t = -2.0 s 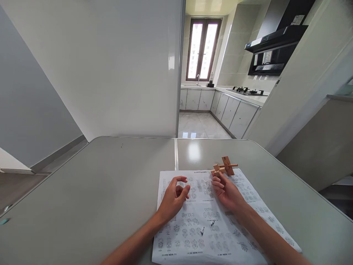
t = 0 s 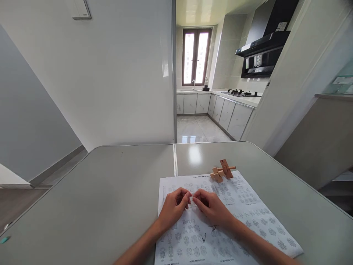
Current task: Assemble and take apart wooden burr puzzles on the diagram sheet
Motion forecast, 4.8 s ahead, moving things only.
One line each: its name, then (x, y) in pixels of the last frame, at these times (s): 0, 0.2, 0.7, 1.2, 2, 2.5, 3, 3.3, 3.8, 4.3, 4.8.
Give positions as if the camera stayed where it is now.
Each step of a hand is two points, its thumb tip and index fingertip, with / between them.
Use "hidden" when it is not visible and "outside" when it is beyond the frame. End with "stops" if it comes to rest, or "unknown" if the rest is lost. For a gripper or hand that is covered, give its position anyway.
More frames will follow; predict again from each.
dark wooden burr puzzle slotted plate: (226, 169) (226, 169) (226, 169) (226, 169) (226, 169) (226, 169) (226, 169) (226, 169) (225, 167) (226, 164) (207, 168)
left hand: (191, 193)/(192, 201) (191, 193)/(192, 200) (191, 193)/(192, 201) (192, 193)/(192, 201) (191, 193)/(192, 201) (192, 193)/(192, 202) (192, 193)/(192, 200) (191, 193)/(192, 200) (191, 193)/(192, 200) (191, 193)/(192, 200) (189, 191)/(189, 192)
right hand: (193, 198)/(195, 204) (193, 199)/(195, 205) (193, 199)/(195, 205) (192, 199)/(194, 205) (193, 198)/(194, 204) (194, 196)/(196, 203) (209, 178)/(209, 183) (228, 165)/(225, 168) (230, 165)/(231, 164) (232, 164)/(232, 166) (216, 173)/(214, 176)

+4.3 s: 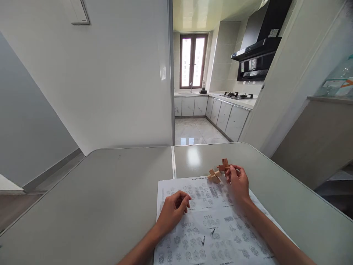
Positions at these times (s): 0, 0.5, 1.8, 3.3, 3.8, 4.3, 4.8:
dark wooden burr puzzle slotted plate: (224, 166) (206, 171) (189, 198) (191, 201) (196, 192) (187, 194) (186, 196)
left hand: (190, 196)/(191, 203) (188, 194)/(188, 195) (199, 214)/(189, 186) (196, 212)/(192, 191) (191, 201)/(191, 193) (184, 189)/(185, 193) (181, 186)/(182, 191)
right hand: (230, 165)/(230, 168) (215, 175)/(213, 179) (197, 194)/(195, 197) (193, 207)/(194, 197) (198, 199)/(198, 194) (198, 202)/(196, 200) (199, 196)/(196, 190)

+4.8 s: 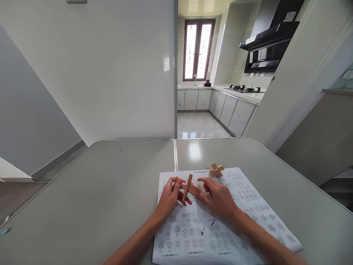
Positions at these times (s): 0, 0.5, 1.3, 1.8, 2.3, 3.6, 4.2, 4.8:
dark wooden burr puzzle slotted plate: (187, 188) (196, 194) (199, 188) (199, 191) (197, 196) (166, 175) (170, 176) (170, 176)
dark wooden notched plate: hidden (188, 199) (182, 194) (183, 202) (185, 200) (155, 183) (159, 186) (159, 186)
dark wooden notched plate: hidden (201, 194) (192, 194) (192, 194) (192, 197) (161, 178) (165, 181) (165, 181)
left hand: (182, 178)/(183, 184) (189, 184)/(190, 189) (180, 179)/(180, 183) (181, 188)/(180, 189) (197, 207)/(194, 186) (181, 186)/(182, 177) (192, 204)/(195, 207) (192, 205)/(193, 208)
right hand: (200, 189)/(197, 182) (195, 205)/(194, 178) (196, 200)/(195, 174) (199, 204)/(194, 176) (200, 215)/(190, 185) (196, 196)/(191, 197) (195, 197)/(192, 201) (196, 197)/(192, 201)

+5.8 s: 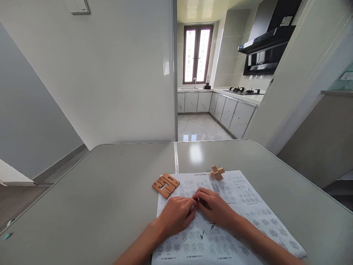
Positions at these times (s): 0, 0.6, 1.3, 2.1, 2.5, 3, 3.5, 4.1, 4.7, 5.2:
light wooden burr puzzle bar: (217, 173) (217, 173) (217, 173) (216, 172) (216, 172) (211, 174) (197, 189) (194, 195) (193, 198) (194, 199)
left hand: (193, 208)/(194, 212) (194, 208)/(193, 212) (194, 208)/(194, 213) (195, 209)/(197, 210) (196, 209)/(196, 211) (194, 208)/(196, 210) (196, 200)/(188, 183) (200, 209)/(191, 187) (200, 212)/(191, 191) (204, 215)/(195, 193)
right hand: (198, 201)/(193, 205) (198, 201)/(193, 205) (198, 201)/(193, 205) (210, 178)/(213, 169) (212, 177)/(214, 170) (211, 177)/(212, 174) (203, 188)/(203, 192) (200, 195)/(196, 199) (197, 205)/(201, 202) (195, 207)/(199, 203)

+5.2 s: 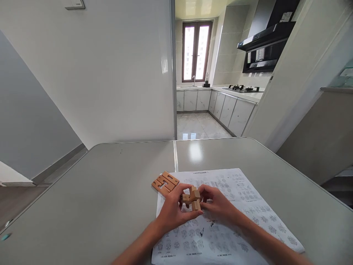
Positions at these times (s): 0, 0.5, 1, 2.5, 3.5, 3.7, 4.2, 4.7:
light wooden notched bar: hidden hidden hidden hidden hidden hidden (193, 203) (202, 206)
left hand: (203, 214)/(194, 191) (192, 195)/(195, 190) (191, 192)/(190, 186) (193, 196)/(193, 196) (191, 198)/(192, 195) (192, 200)/(192, 194) (186, 186)/(187, 183) (190, 189)/(190, 185)
right hand: (194, 205)/(198, 201) (194, 203)/(191, 188) (195, 200)/(194, 195) (199, 205)/(202, 207) (199, 205)/(203, 208) (198, 205)/(201, 207) (200, 197)/(204, 201) (200, 189)/(208, 200)

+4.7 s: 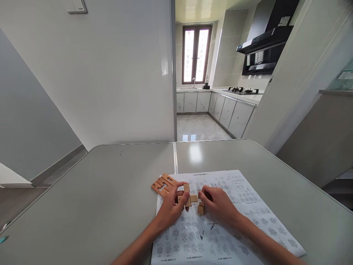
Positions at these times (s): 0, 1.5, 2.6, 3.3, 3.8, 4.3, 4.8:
light wooden burr puzzle bar: (190, 198) (192, 200) (196, 195) (199, 185) (201, 179) (201, 173) (200, 173)
light wooden notched bar: (187, 194) (189, 195) (190, 197) (197, 204) (189, 196) (190, 207) (191, 210)
left hand: (190, 192)/(190, 187) (190, 192)/(191, 186) (196, 202)/(192, 196) (200, 211)/(199, 206) (191, 193)/(187, 191) (193, 196)/(191, 196) (195, 200)/(194, 199)
right hand: (200, 191)/(208, 203) (198, 197)/(205, 207) (200, 192)/(207, 202) (204, 179)/(215, 201) (209, 176)/(208, 190) (210, 175)/(206, 183) (209, 176)/(202, 178)

